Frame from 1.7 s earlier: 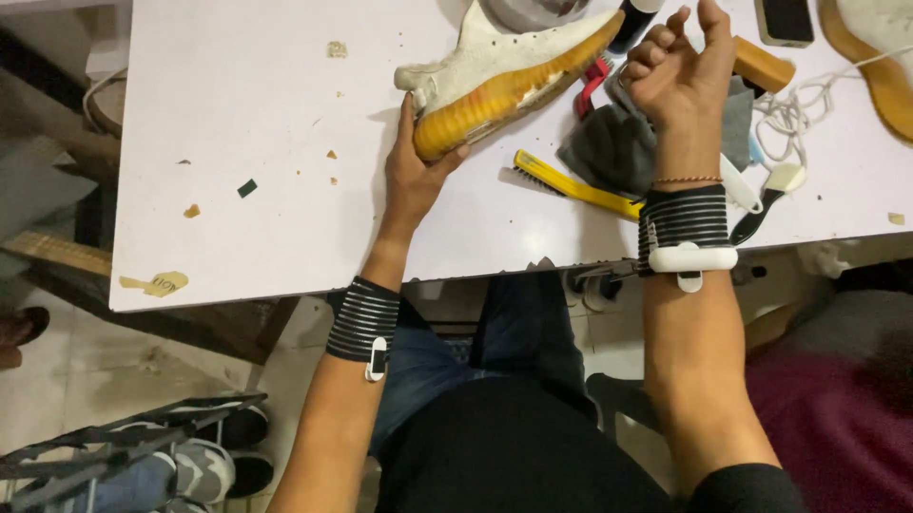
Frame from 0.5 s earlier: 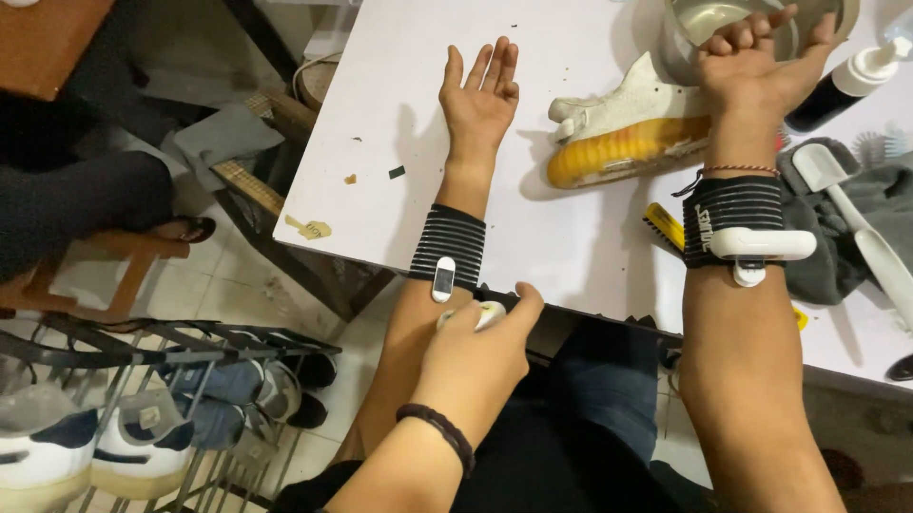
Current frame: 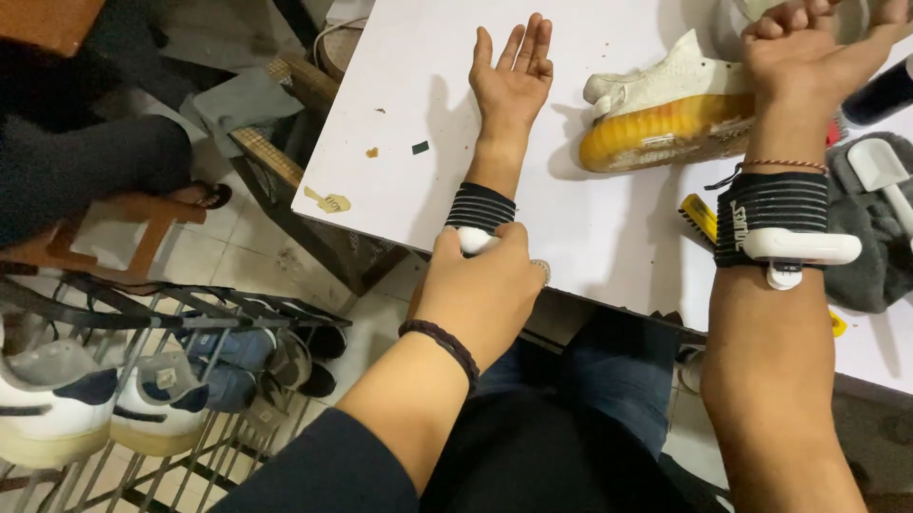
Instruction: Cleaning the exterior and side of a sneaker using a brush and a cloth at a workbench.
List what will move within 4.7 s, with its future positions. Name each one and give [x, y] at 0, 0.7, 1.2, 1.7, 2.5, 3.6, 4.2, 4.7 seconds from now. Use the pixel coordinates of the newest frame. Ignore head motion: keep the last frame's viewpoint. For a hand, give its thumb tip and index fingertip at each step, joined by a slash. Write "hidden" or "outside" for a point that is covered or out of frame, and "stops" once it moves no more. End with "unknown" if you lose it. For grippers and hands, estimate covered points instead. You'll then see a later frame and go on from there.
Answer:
white sneaker with yellow sole: [676, 111] [676, 111] [676, 111] [676, 111] [674, 132] [722, 136] [676, 143] [673, 136]
yellow scrub brush: [702, 219] [702, 219] [702, 219] [702, 219] [702, 219] [702, 219] [721, 259] [730, 242]
left hand: [483, 25]/[521, 23] [477, 32]/[515, 28] [483, 36]/[519, 32] [496, 24]/[534, 22] [609, 76]/[628, 83] [659, 104]/[634, 119] [652, 101]/[631, 110] [646, 93]/[622, 105]
right hand: outside/[834, 11] outside/[833, 13] [892, 4]/[838, 20] [891, 11]/[833, 23] [864, 34]/[816, 46] [748, 214]/[737, 241] [702, 264]/[718, 247] [719, 238]/[714, 234]

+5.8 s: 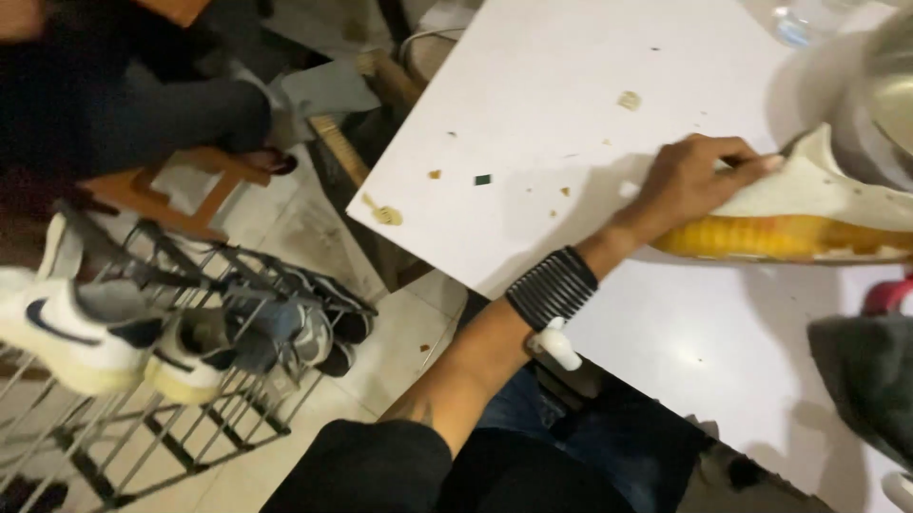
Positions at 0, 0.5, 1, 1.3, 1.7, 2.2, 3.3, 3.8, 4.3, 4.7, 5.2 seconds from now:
white sneaker with yellow sole: [799, 211] [766, 202] [822, 205] [819, 216] [820, 212] [821, 213] [811, 209] [791, 206] [788, 221] [812, 219] [825, 216]
yellow scrub brush: hidden hidden outside outside outside outside hidden hidden outside [610, 298] [640, 271]
left hand: [774, 170]/[765, 174] [787, 139]/[730, 167] [784, 162]/[765, 180] [795, 161]/[739, 186] [794, 159]/[740, 185] [790, 156]/[740, 183] [763, 116]/[756, 145] [718, 120]/[733, 135] [739, 130]/[748, 146] [742, 140]/[748, 151] [751, 145]/[748, 165]

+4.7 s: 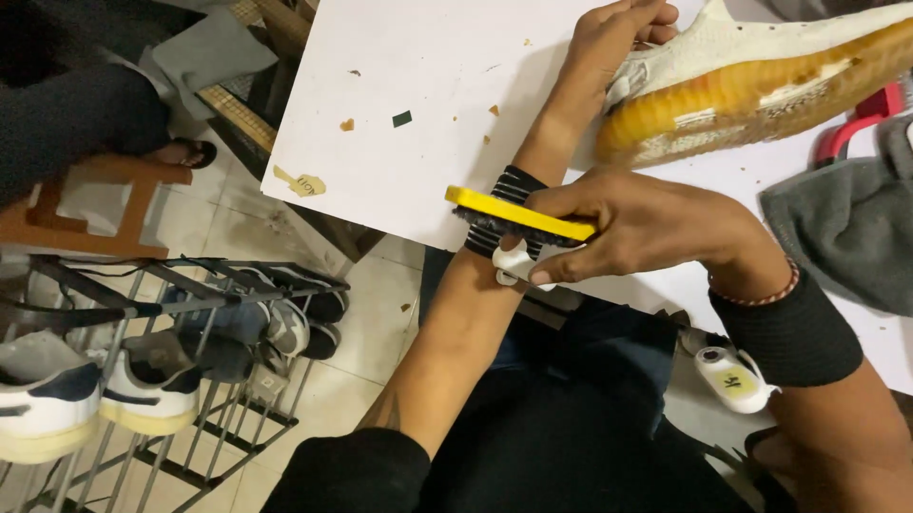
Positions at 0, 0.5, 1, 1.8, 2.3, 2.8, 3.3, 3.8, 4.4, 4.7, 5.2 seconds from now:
white sneaker with yellow sole: [749, 83] [762, 75] [773, 79] [761, 80] [759, 75] [748, 78] [754, 72] [753, 86] [751, 83] [754, 87] [758, 73]
yellow scrub brush: [549, 224] [574, 187] [894, 115] [849, 121] [773, 116] outside [777, 113] [895, 110] [800, 116] outside [770, 127]
left hand: [664, 7]/[673, 20] [675, 10]/[676, 36] [723, 46]/[656, 79] [740, 70]/[649, 81] [728, 59]/[645, 81] [720, 50]/[642, 84] [724, 62]/[654, 96] [725, 62]/[656, 99] [724, 62]/[661, 98] [723, 63]/[670, 99] [725, 64]/[670, 98]
right hand: [540, 291]/[499, 257] [568, 232]/[533, 219] [806, 86]/[843, 154] [732, 131]/[807, 128] [658, 131]/[743, 131] [808, 100]/[912, 102] [663, 127]/[742, 120] [762, 103]/[858, 109] [685, 128]/[762, 125] [780, 110]/[886, 114] [648, 145]/[733, 143]

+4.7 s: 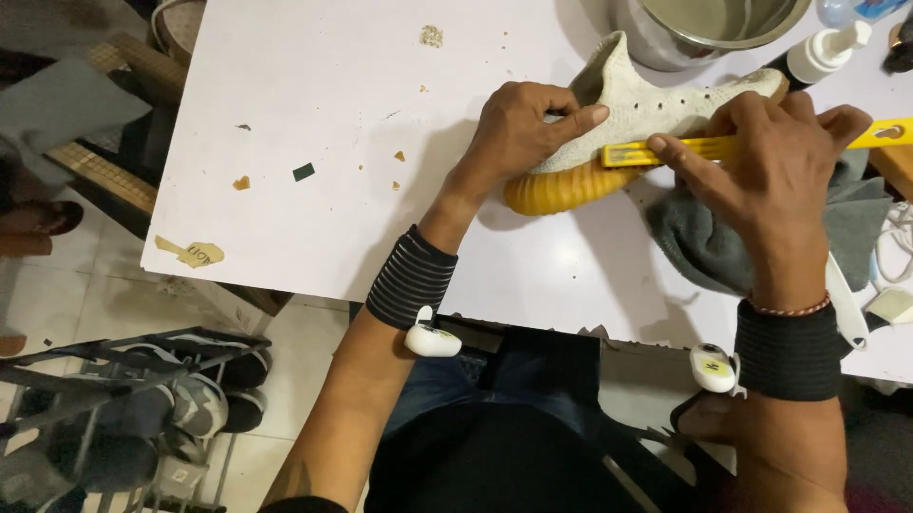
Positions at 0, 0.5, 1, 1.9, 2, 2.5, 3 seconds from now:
yellow scrub brush: [756, 145] [652, 165] [724, 155] [664, 168] [699, 158] [647, 170] [675, 159]
left hand: [606, 112]/[567, 142] [607, 112]/[566, 142] [603, 111]/[570, 143] [603, 110]/[564, 142] [600, 108]/[569, 141] [602, 115]/[590, 135] [597, 116]/[583, 136]
right hand: [656, 146]/[733, 145] [555, 186]/[625, 178] [628, 161]/[692, 163] [564, 190]/[639, 180] [590, 170]/[667, 164] [549, 193]/[620, 186] [583, 173]/[638, 163]

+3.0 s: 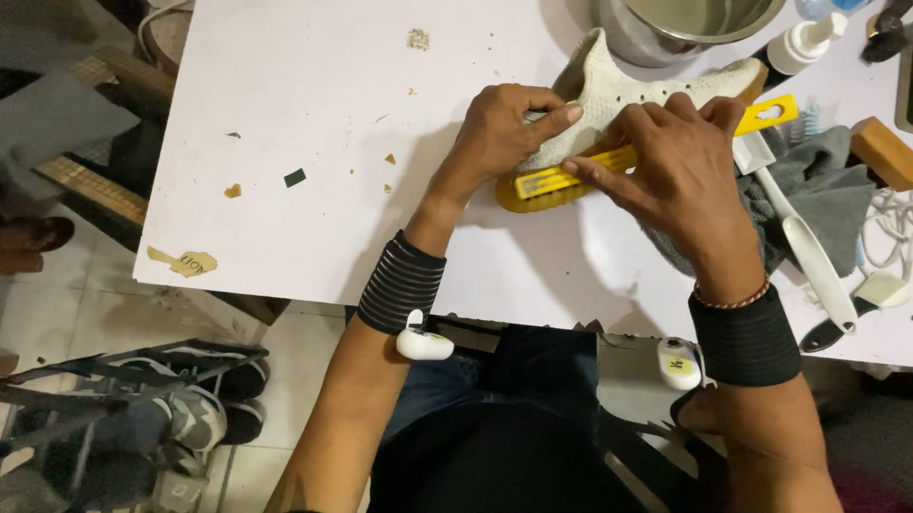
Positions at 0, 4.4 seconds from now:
white sneaker with yellow sole: [616, 111] [588, 126]
left hand: [579, 110]/[566, 130] [599, 94]/[589, 98]

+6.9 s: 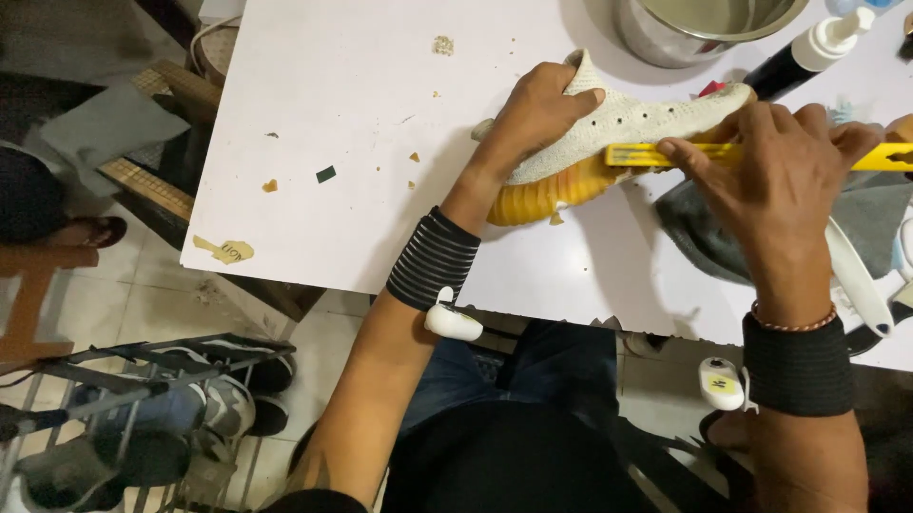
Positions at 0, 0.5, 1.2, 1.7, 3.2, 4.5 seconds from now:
yellow scrub brush: [763, 157] [706, 158] [655, 168] [762, 158] [715, 152] [829, 105]
right hand: [664, 146]/[736, 143] [606, 160]/[676, 158] [567, 174]/[628, 170] [667, 150]/[740, 143] [617, 166]/[687, 158] [714, 132]/[782, 113]

